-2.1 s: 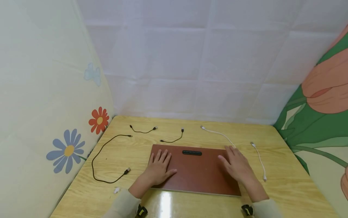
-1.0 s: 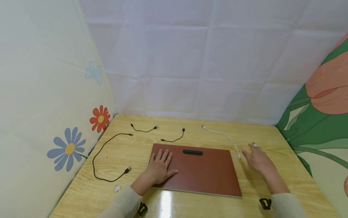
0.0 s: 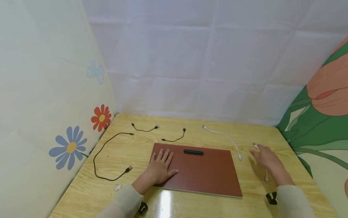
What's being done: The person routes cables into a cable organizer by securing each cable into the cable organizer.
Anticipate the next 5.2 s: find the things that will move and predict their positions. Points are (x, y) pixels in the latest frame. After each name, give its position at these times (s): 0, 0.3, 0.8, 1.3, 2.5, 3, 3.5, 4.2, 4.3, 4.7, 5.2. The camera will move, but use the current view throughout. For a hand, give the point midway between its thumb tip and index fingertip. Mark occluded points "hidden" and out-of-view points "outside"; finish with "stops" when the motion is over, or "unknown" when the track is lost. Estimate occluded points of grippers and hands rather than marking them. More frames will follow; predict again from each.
short white USB cable: (263, 162) (263, 162) (263, 162) (263, 162) (263, 162) (264, 162) (267, 161) (264, 149) (263, 148) (257, 146) (249, 146)
right hand: (258, 147) (261, 148) (261, 148) (262, 148) (262, 150) (262, 149) (265, 144) (265, 137) (264, 135) (258, 130) (249, 130)

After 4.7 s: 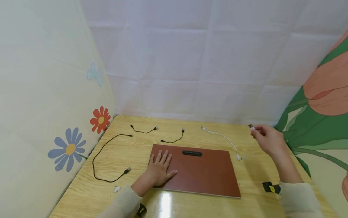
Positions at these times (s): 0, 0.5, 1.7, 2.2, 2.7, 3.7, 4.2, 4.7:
short white USB cable: (254, 145) (246, 146) (223, 151) (215, 153) (207, 154) (201, 158) (199, 161) (198, 164)
right hand: (255, 130) (247, 130) (223, 136) (215, 139) (207, 140) (203, 139) (202, 143) (201, 147)

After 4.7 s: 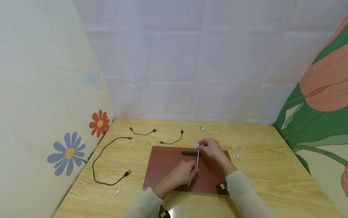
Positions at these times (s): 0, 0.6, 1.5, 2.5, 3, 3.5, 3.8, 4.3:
left hand: (199, 174) (198, 175) (199, 174) (200, 175) (199, 178) (200, 179) (198, 179) (196, 184)

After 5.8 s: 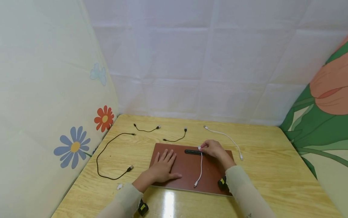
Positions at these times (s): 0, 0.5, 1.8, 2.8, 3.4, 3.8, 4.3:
long white USB cable: (228, 136) (228, 136) (228, 136) (228, 137) (231, 134) (232, 124) (222, 112)
right hand: (203, 150) (206, 146) (211, 129) (213, 134) (222, 114) (228, 102) (227, 93)

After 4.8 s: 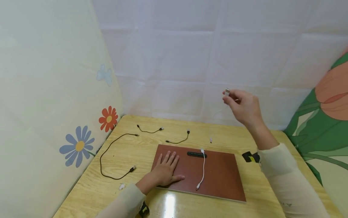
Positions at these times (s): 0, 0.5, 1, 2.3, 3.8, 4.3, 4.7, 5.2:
long white USB cable: (217, 115) (212, 122) (199, 133) (195, 153) (190, 178) stops
left hand: (183, 168) (183, 164) (189, 142) (197, 156) (199, 171) stops
right hand: (226, 96) (219, 106) (206, 119) (202, 134) (200, 150) stops

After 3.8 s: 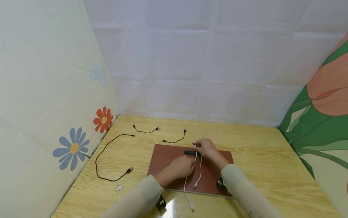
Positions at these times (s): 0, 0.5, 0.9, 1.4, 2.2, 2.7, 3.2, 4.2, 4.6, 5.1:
left hand: (195, 169) (196, 169) (196, 169) (196, 170) (196, 172) (196, 172) (194, 165) (181, 138) (181, 140) (179, 143)
right hand: (196, 149) (196, 149) (197, 149) (196, 149) (198, 149) (205, 151) (211, 159) (211, 164) stops

